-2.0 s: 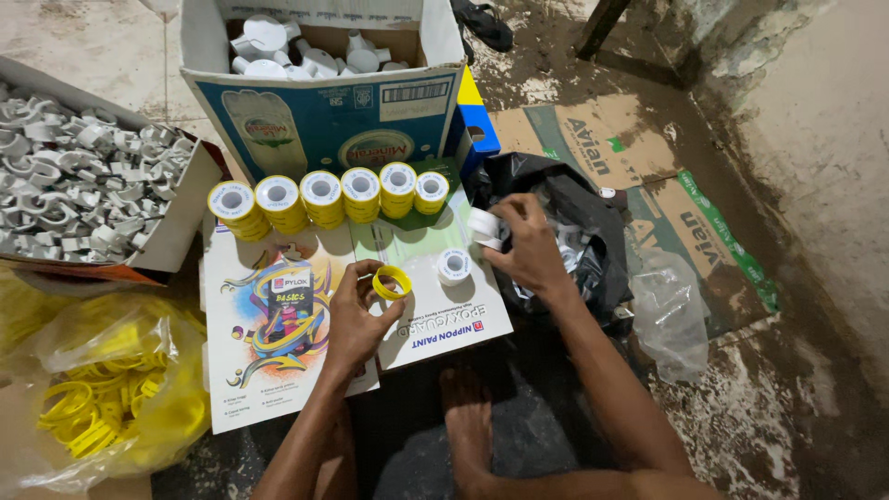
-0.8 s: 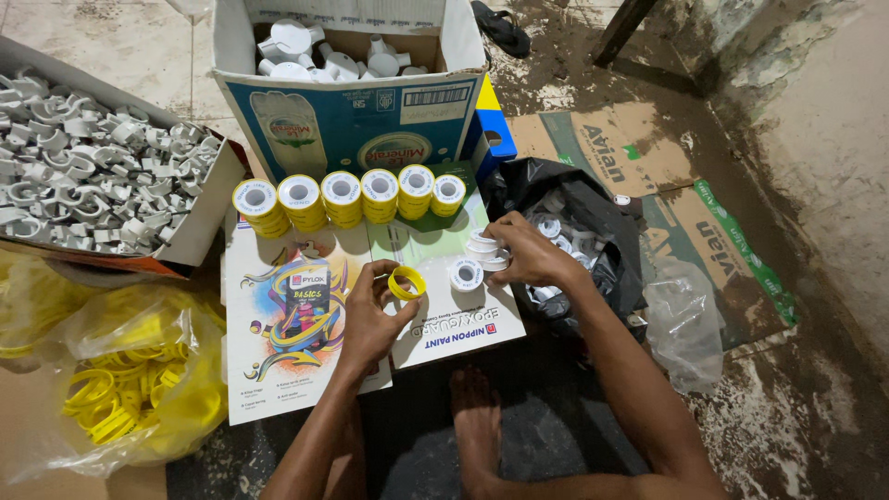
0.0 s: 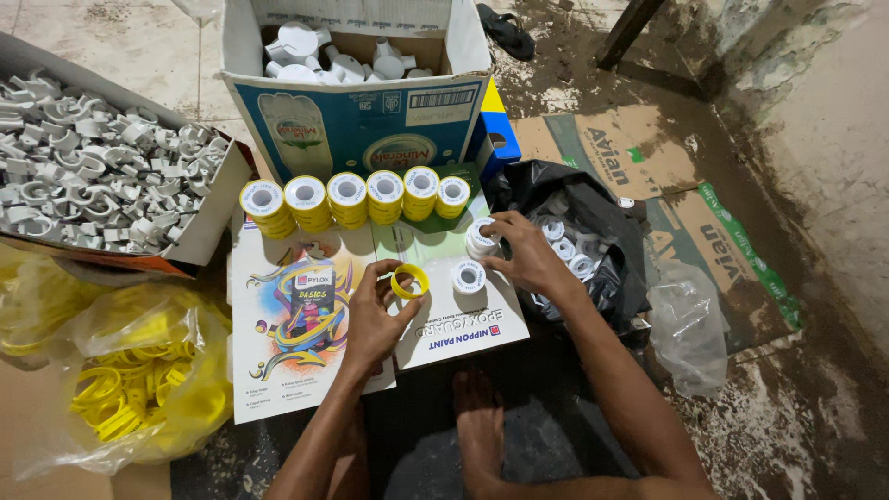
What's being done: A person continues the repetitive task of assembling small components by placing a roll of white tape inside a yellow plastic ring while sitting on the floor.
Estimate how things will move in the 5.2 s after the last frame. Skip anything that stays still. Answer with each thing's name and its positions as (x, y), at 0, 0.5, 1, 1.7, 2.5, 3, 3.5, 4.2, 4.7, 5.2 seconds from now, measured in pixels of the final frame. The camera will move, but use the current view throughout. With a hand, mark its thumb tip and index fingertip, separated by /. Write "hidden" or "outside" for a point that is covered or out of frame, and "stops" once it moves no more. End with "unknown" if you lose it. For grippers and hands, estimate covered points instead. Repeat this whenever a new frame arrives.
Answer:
yellow plastic ring: (408, 282) (407, 276) (405, 278) (400, 278) (402, 281) (407, 279) (466, 188) (454, 188) stops
white tape roll: (468, 276) (468, 276) (422, 268) (398, 281) (400, 283) (406, 280) (466, 186) (454, 186) stops
left hand: (422, 303)/(402, 267) (419, 297)/(399, 258) (416, 297)/(398, 257) (392, 283)/(390, 258) (396, 285)/(392, 262) (390, 280)/(388, 261) (387, 281)/(393, 262) (392, 281)/(398, 265) (397, 282)/(400, 266) (399, 285)/(400, 268)
right hand: (484, 263)/(483, 236) (486, 250)/(489, 233) (419, 284)/(426, 261) (409, 277)/(407, 252) (410, 274)/(397, 259) (402, 301)/(403, 259) (455, 202)/(474, 166) (445, 206)/(456, 165) (445, 220)/(458, 159) (447, 223)/(460, 165)

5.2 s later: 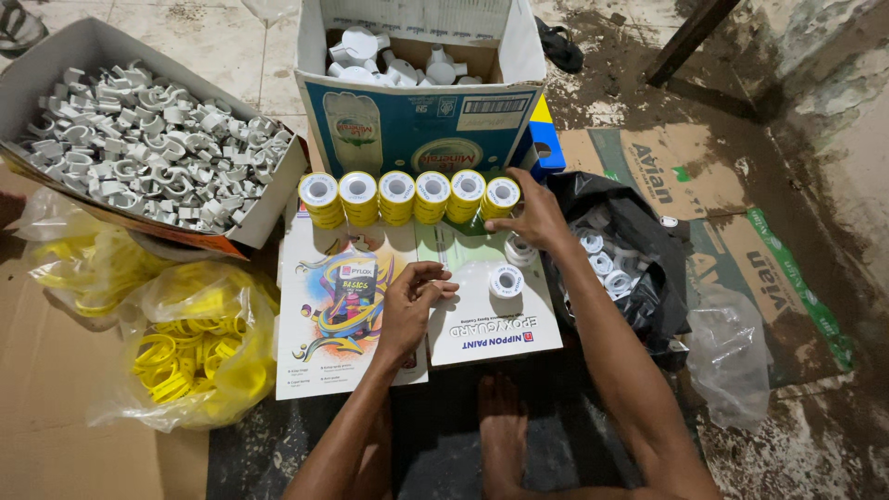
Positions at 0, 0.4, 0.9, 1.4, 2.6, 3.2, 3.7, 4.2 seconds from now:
left hand: (439, 283)/(441, 267) (443, 286)/(441, 268) (446, 287)/(443, 268) (441, 282)/(443, 267) (236, 319)/(211, 312) (230, 321)/(210, 316) (224, 325)/(211, 337) (227, 341)/(208, 333)
right hand: (490, 227)/(507, 171) (490, 218)/(500, 175) (487, 215)/(501, 176) (493, 220)/(517, 183) (419, 297)/(417, 287) stops

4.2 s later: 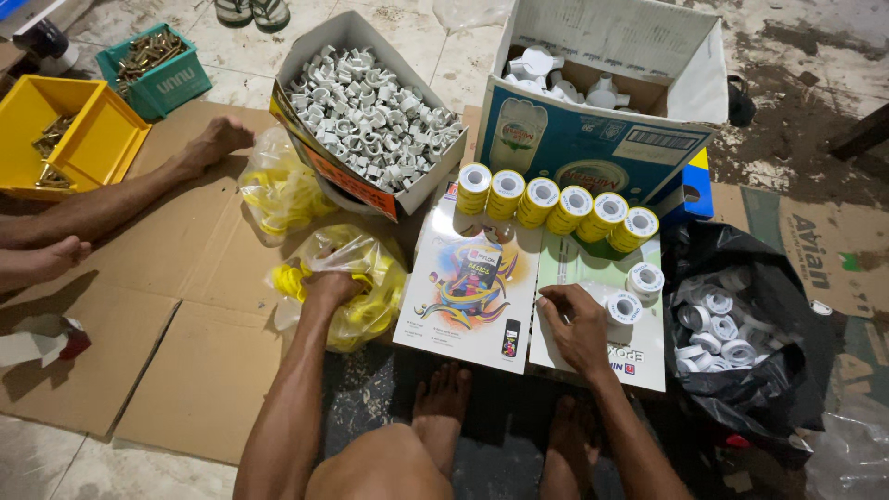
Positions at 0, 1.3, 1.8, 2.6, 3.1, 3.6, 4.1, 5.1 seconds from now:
bunch of yellow plastic rings: (297, 281) (492, 272) (533, 264) (523, 253) (520, 248) (524, 241) (511, 241) (511, 241)
yellow plastic ring: hidden hidden hidden hidden hidden (568, 274) (560, 284) (541, 424)
left hand: (362, 285)/(348, 275) (494, 310)/(518, 272) (548, 309)/(560, 244) (548, 308)/(562, 277) (541, 291)/(537, 271) (539, 287)/(545, 279) (541, 278)/(546, 273) (551, 299)/(562, 294)
right hand: (543, 298)/(542, 291) (554, 290)/(552, 280) (562, 286)/(564, 267) (578, 287)/(575, 280) (575, 292)/(575, 286) (567, 294)/(571, 292) (553, 300)/(557, 289) (573, 345)/(582, 330)

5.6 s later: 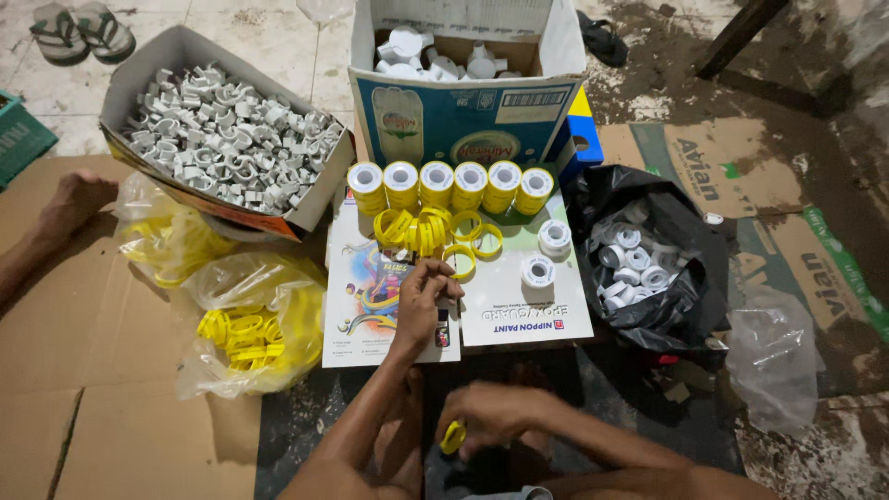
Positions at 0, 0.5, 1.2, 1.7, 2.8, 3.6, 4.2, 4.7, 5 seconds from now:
white tape roll: (538, 271) (538, 271) (538, 271) (538, 271) (535, 269) (472, 280) stops
yellow plastic ring: (453, 436) (446, 402) (477, 288) (467, 280) stops
left hand: (444, 277)/(450, 274) (449, 275)/(459, 276) (488, 314)/(481, 270) (476, 303)/(464, 264) (473, 294)/(467, 258) (452, 272)/(469, 253) (461, 279)/(467, 253) (460, 278)/(469, 257) (463, 282)/(471, 262)
right hand: (472, 442)/(442, 436) (447, 408)/(436, 396) (490, 309)/(486, 283) (488, 301)/(481, 289) (517, 280)/(532, 250) (461, 299)/(484, 252) (478, 283)/(476, 257) stops

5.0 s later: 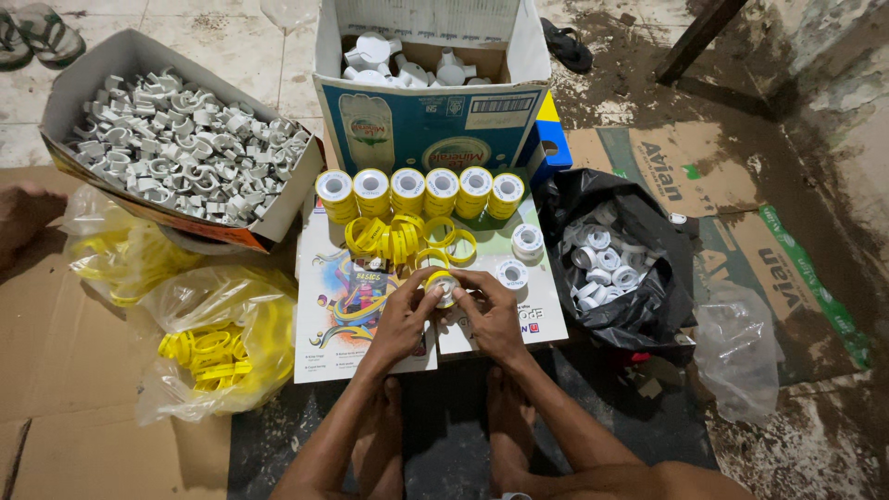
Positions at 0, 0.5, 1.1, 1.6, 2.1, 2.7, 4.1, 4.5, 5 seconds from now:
white tape roll: (443, 290) (463, 271) (512, 184) stops
yellow plastic ring: (440, 283) (461, 269) (512, 187) stops
yellow plastic ring: (432, 261) (432, 261) (432, 261) (432, 261) (432, 261) (429, 266) (442, 279) stops
white tape roll: (513, 275) (513, 275) (513, 275) (513, 275) (513, 275) (508, 276) (452, 276) stops
left hand: (439, 290)/(446, 270) (431, 283)/(440, 271) (436, 286)/(448, 284) (437, 287)/(448, 285) (438, 288)/(447, 285) (445, 295)/(447, 284) (444, 299)/(421, 253) (439, 306)/(430, 257) (449, 295)/(432, 255)
right hand: (453, 291)/(451, 270) (458, 288)/(478, 250) (504, 199)/(530, 171) (501, 199)/(525, 172) (505, 211)/(534, 178) (499, 297)/(513, 259) (442, 294)/(451, 253) (439, 296)/(449, 256) (465, 270)/(460, 247)

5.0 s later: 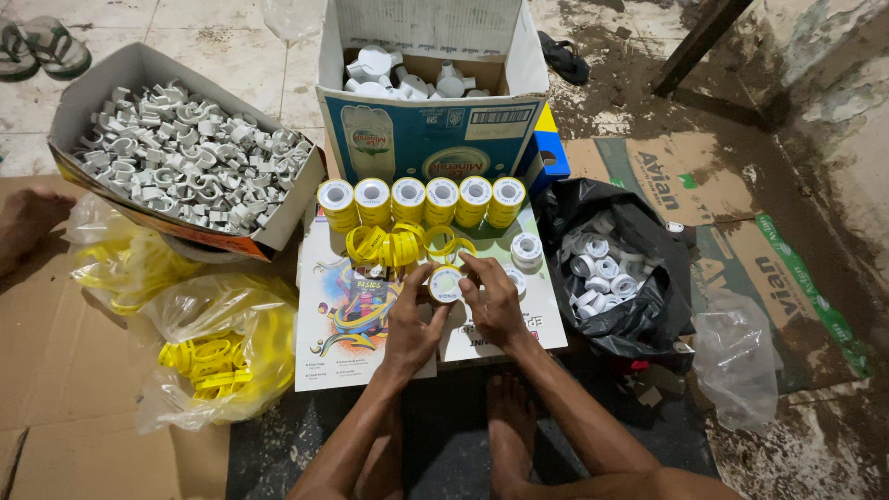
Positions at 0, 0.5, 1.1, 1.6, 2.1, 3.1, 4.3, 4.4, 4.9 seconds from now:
yellow plastic ring: (446, 285) (447, 282) (447, 284) (446, 285) (444, 286) (452, 283) (441, 287) (441, 287) (490, 260)
white tape roll: (446, 285) (448, 286) (447, 288) (446, 288) (444, 287) (452, 283) (441, 286) (441, 286) (490, 259)
yellow plastic ring: (440, 240) (440, 240) (440, 240) (440, 240) (440, 240) (440, 240) (439, 242) (440, 242) (426, 266)
left hand: (447, 302)/(431, 262) (443, 297)/(436, 272) (439, 293)/(437, 277) (438, 292)/(434, 280) (436, 290)/(431, 279) (398, 275)/(387, 267) (415, 264)/(389, 231) (411, 263)/(389, 237) (400, 264)/(380, 239)
right hand: (464, 278)/(459, 255) (463, 274)/(455, 263) (456, 278)/(453, 268) (455, 277)/(451, 269) (451, 283)/(450, 267) (441, 299)/(455, 262) (431, 302)/(445, 267) (431, 304)/(446, 269) (473, 276)/(497, 248)

